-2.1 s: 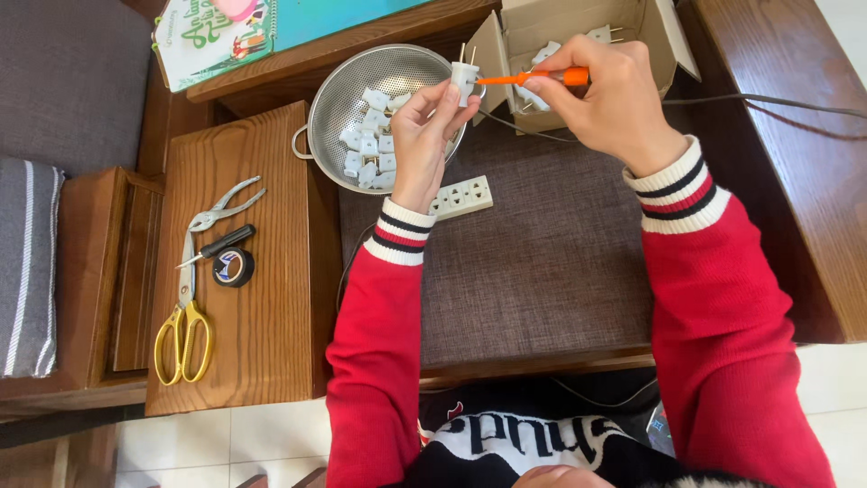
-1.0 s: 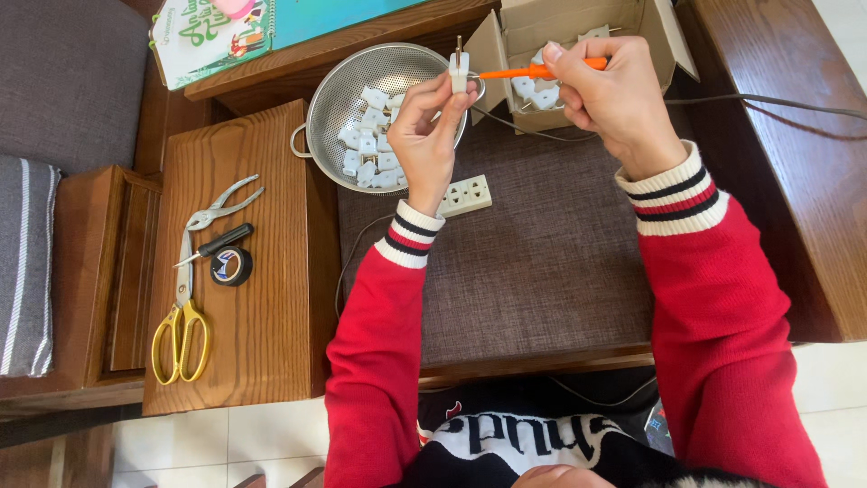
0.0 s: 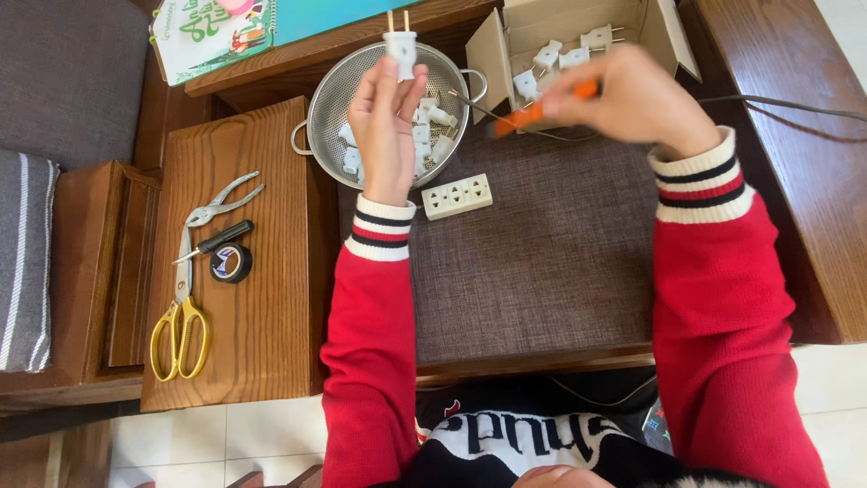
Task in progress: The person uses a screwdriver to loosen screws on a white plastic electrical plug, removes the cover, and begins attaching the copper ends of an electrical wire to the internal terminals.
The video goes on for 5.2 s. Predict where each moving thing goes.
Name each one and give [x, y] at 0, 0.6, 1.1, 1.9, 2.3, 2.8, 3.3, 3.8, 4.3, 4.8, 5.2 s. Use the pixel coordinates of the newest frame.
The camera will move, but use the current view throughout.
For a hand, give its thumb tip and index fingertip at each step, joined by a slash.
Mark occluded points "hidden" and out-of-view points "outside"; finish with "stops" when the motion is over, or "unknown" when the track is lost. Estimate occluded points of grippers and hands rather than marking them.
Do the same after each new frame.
white plastic two-pin plug: [400, 52] [445, 64] hidden hidden hidden hidden hidden hidden hidden hidden hidden
orange screwdriver: [531, 114] [551, 177] stops
dark electrical wire with copper ends: [707, 99] [707, 99] [707, 99] [669, 101] [652, 106] [636, 128] [668, 138] [663, 146] [658, 145] [659, 148] [658, 153]
left hand: [395, 68]/[398, 53] [433, 79]/[438, 67] [462, 98]/[468, 85] [465, 115]/[457, 109] [475, 114]/[466, 94] [471, 90]/[478, 79] [499, 109]/[504, 104] [500, 106]/[500, 104] [491, 103]/[494, 110] [493, 107]/[496, 115] [493, 106]/[497, 117]
right hand: [546, 109]/[539, 109] [523, 131]/[519, 111] [570, 50]/[588, 34] [507, 111]/[521, 106] [501, 125]/[515, 123] [501, 102]/[509, 113] [508, 93]/[507, 92] [507, 96]/[514, 101] [498, 103]/[500, 100] [520, 91]/[510, 106] [502, 101]/[506, 101]

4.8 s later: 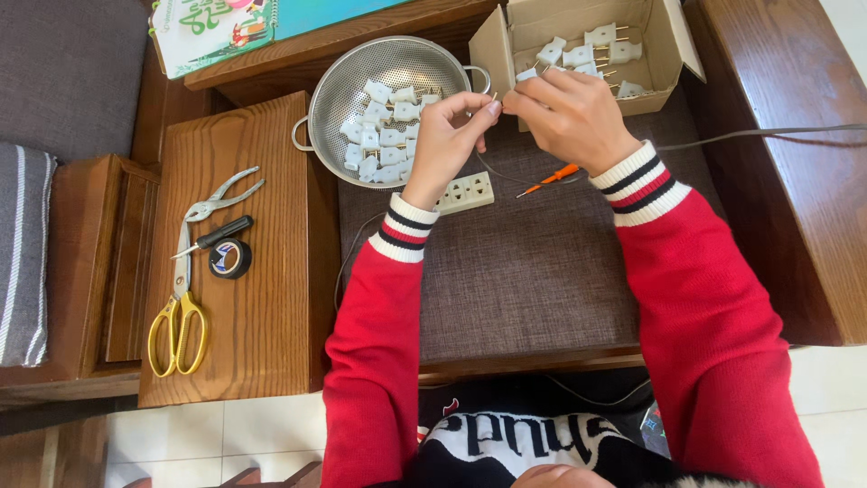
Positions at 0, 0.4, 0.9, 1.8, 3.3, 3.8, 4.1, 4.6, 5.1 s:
dark electrical wire with copper ends: [671, 148] [670, 152] [661, 136] [663, 142] [658, 131] [660, 133] stops
right hand: [525, 90]/[515, 104] [507, 99]/[511, 100] [506, 96]/[512, 99] [506, 97]/[508, 99] [512, 99]/[517, 111] [510, 99]/[516, 104] [517, 95]/[521, 113] [514, 98]/[516, 102] [509, 97]/[511, 99]

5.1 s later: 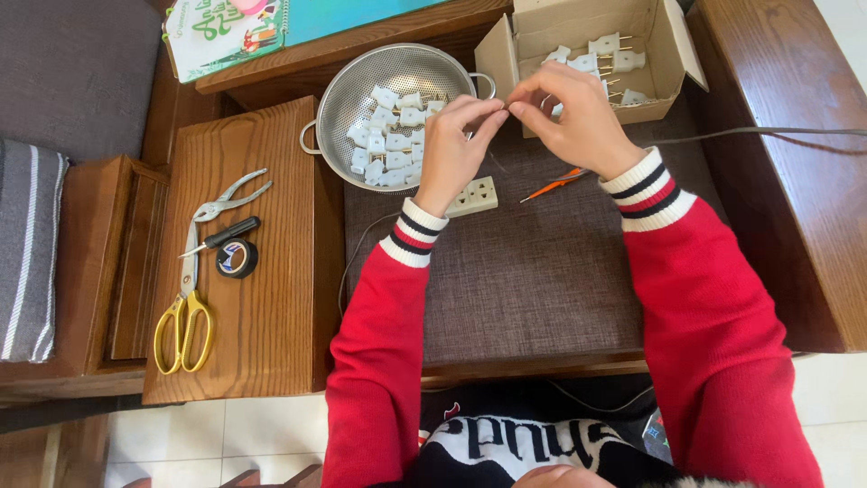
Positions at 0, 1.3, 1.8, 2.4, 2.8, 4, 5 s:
dark electrical wire with copper ends: [664, 142] [674, 145] [679, 145] [684, 150] [685, 144] stops
right hand: [514, 103]/[516, 104] [517, 108]/[520, 111] [533, 83]/[527, 96] [521, 105]/[519, 109] [536, 96]/[539, 110] [521, 109]/[524, 113] [521, 108]/[523, 123]

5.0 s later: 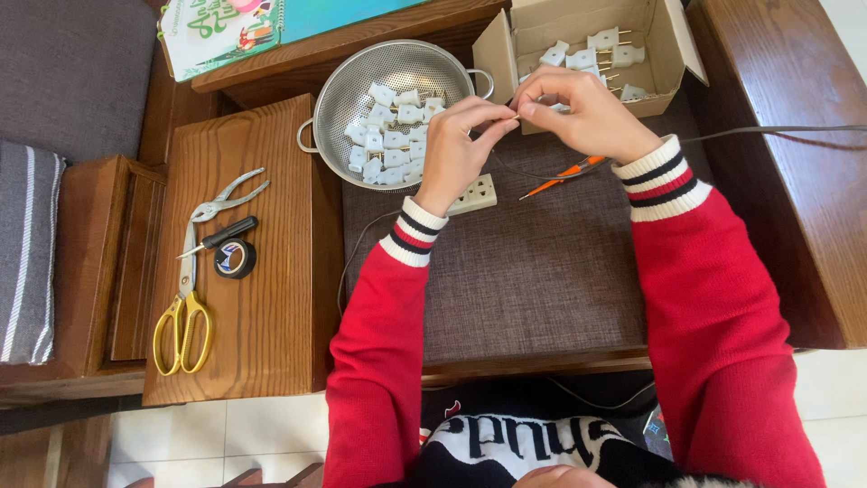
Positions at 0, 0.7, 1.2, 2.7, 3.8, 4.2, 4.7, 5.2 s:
dark electrical wire with copper ends: [688, 140] [686, 140] [674, 139] [663, 137] stops
left hand: [516, 120]/[516, 118] [512, 115]/[512, 111] [499, 113]/[495, 80] [495, 167]/[491, 150] [492, 166]/[495, 160] [490, 164]/[494, 157] [484, 158]/[486, 151] [486, 164]/[496, 160]
right hand: [519, 105]/[521, 120] [520, 103]/[522, 109] [513, 115]/[511, 115] [497, 157]/[495, 151] [499, 175]/[503, 177] [498, 176]/[499, 173] [489, 168]/[488, 164] [490, 171]/[496, 171]

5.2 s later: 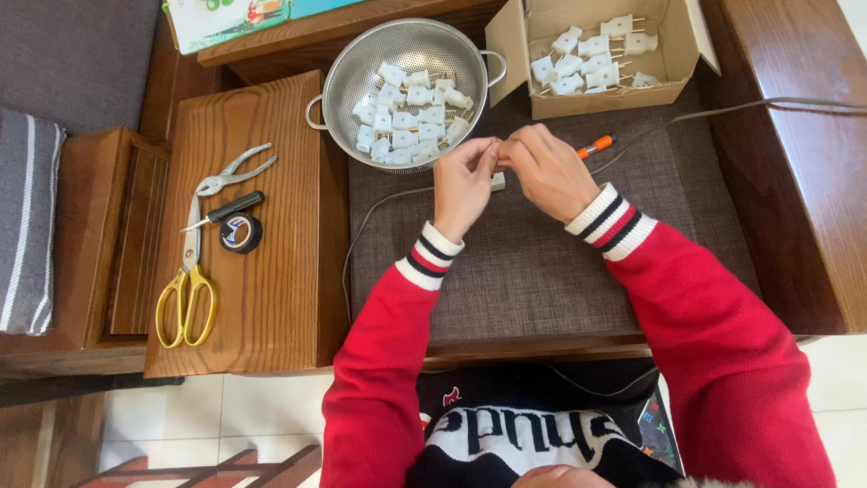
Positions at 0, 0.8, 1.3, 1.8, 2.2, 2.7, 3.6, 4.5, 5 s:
dark electrical wire with copper ends: [673, 121] [676, 114] [677, 110] [677, 110] [673, 109] [678, 106] [674, 105] [688, 101] [694, 104]
left hand: [497, 145]/[508, 142] [500, 142]/[505, 133] [503, 143]/[505, 133] [511, 149]/[520, 147] [514, 150]/[525, 148] [527, 148]/[519, 149] [515, 156]/[522, 170] [517, 161]/[519, 180] [522, 145]/[523, 160]
right hand: [502, 152]/[508, 153] [513, 140]/[519, 140] [520, 135]/[513, 135] [521, 139]/[512, 138] [524, 134]/[520, 143] [526, 128]/[524, 136] [517, 142]/[515, 144] [529, 135]/[524, 146] [566, 99]/[559, 113]

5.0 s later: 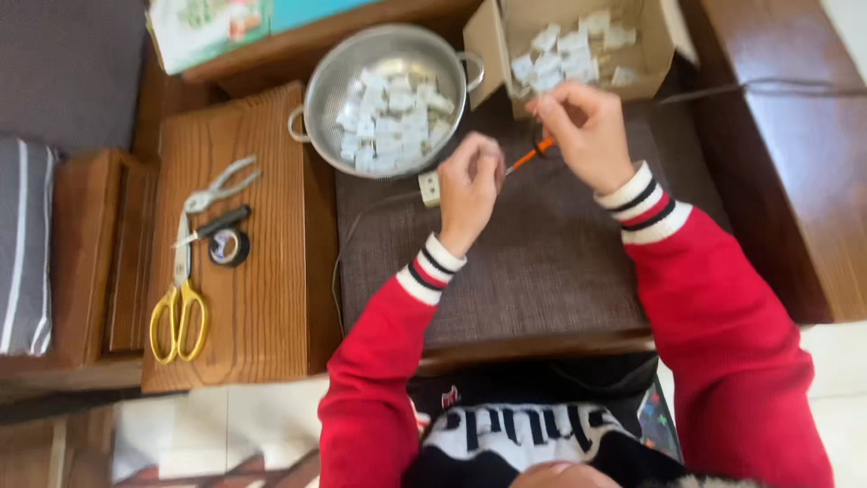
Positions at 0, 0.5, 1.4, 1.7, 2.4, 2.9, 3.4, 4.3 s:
dark electrical wire with copper ends: [668, 100] [647, 112] [652, 119] [660, 130] [643, 149] [650, 140] [675, 121] [675, 121]
left hand: [497, 148]/[499, 163] [499, 143]/[492, 136] [485, 141]/[486, 128] [508, 156]/[509, 146] [509, 160]/[511, 151] [529, 180]/[523, 149] [532, 184]/[530, 150] [510, 123]/[518, 104]
right hand: [540, 101]/[534, 115] [508, 141]/[499, 128] [498, 162]/[492, 159] [513, 141]/[511, 130] [514, 137]/[514, 139] [576, 82]/[571, 101] [580, 77]/[577, 75] [550, 16]/[554, 25]

